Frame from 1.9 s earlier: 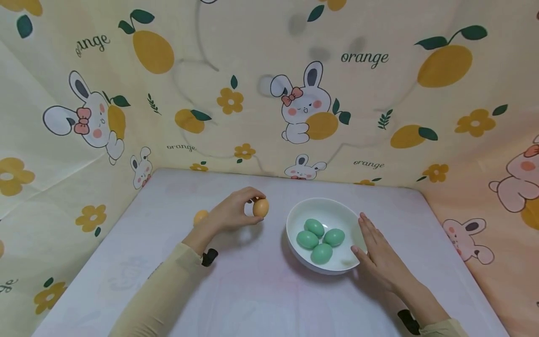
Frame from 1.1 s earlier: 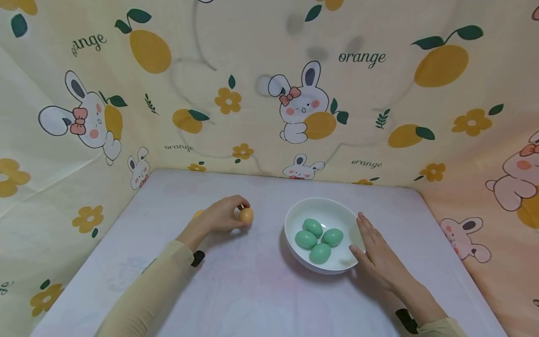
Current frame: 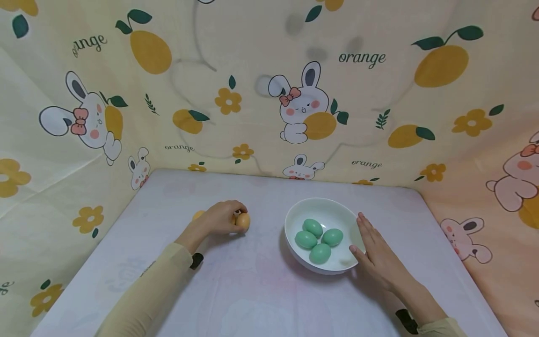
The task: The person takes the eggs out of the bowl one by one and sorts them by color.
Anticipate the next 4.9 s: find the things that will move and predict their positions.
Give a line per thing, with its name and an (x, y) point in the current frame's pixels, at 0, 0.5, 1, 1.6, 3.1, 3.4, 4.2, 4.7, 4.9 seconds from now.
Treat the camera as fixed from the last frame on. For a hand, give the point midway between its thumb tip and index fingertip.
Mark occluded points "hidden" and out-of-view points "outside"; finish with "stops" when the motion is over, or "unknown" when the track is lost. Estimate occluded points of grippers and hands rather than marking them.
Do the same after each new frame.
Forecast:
left hand: (251, 221) (251, 221) (252, 218) (267, 206) (326, 246) (326, 250) (324, 254) (327, 252) (328, 250)

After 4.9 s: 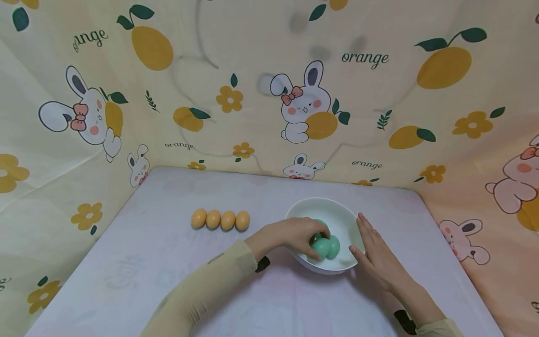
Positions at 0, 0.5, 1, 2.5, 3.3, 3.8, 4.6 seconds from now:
green egg: (321, 247) (318, 238) (296, 229) (206, 233) (188, 242) stops
left hand: (328, 250) (325, 241) (304, 231) (214, 234) (196, 243) stops

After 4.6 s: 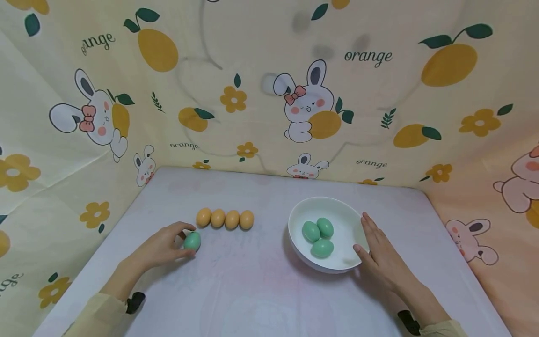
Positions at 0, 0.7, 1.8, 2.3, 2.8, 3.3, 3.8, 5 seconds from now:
green egg: (322, 248) (322, 248) (322, 248) (322, 248) (322, 248) (324, 248) (325, 247) (329, 238)
left hand: (200, 241) (210, 221) (300, 217) (325, 227) (335, 240) (334, 250) (332, 250) (337, 242)

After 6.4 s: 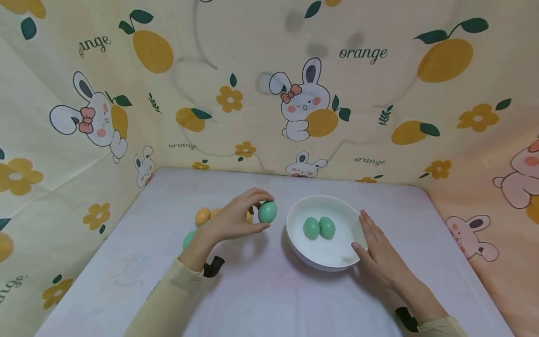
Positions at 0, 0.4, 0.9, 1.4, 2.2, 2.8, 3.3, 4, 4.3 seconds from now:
green egg: (267, 212) (244, 217) (220, 225) (208, 235) (206, 242) stops
left hand: (276, 214) (253, 219) (229, 227) (217, 237) (216, 244) (215, 245) (214, 247) (215, 247) (216, 239)

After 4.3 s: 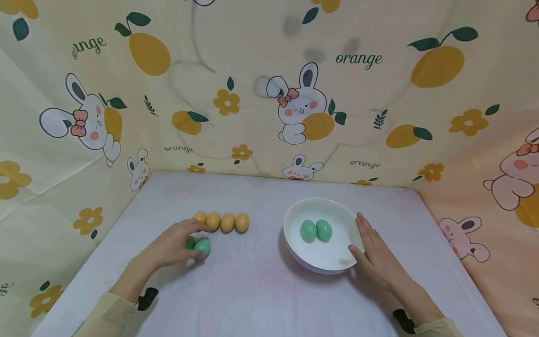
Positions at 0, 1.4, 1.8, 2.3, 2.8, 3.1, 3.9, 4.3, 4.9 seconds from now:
green egg: (308, 230) (308, 230) (308, 230) (310, 230) (312, 230) (312, 230) (312, 230) (314, 229) (303, 216)
left hand: (213, 243) (308, 218) (319, 225) (319, 228) (320, 231) (320, 233) (321, 233) (323, 231) (313, 219)

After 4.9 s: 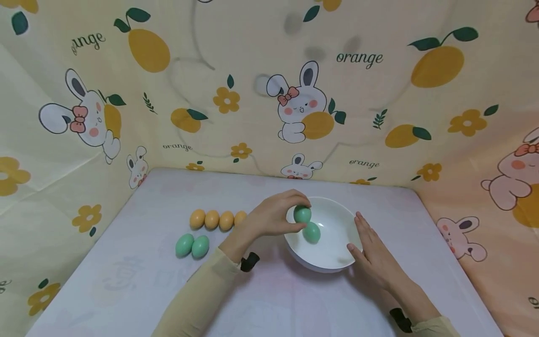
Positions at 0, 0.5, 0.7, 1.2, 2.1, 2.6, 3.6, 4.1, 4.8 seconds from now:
green egg: (302, 214) (277, 211) (265, 212) (239, 221) (221, 240) (218, 244) (217, 246) (217, 246) (221, 249)
left hand: (312, 218) (286, 213) (274, 214) (248, 223) (232, 243) (229, 246) (228, 249) (228, 249) (246, 226)

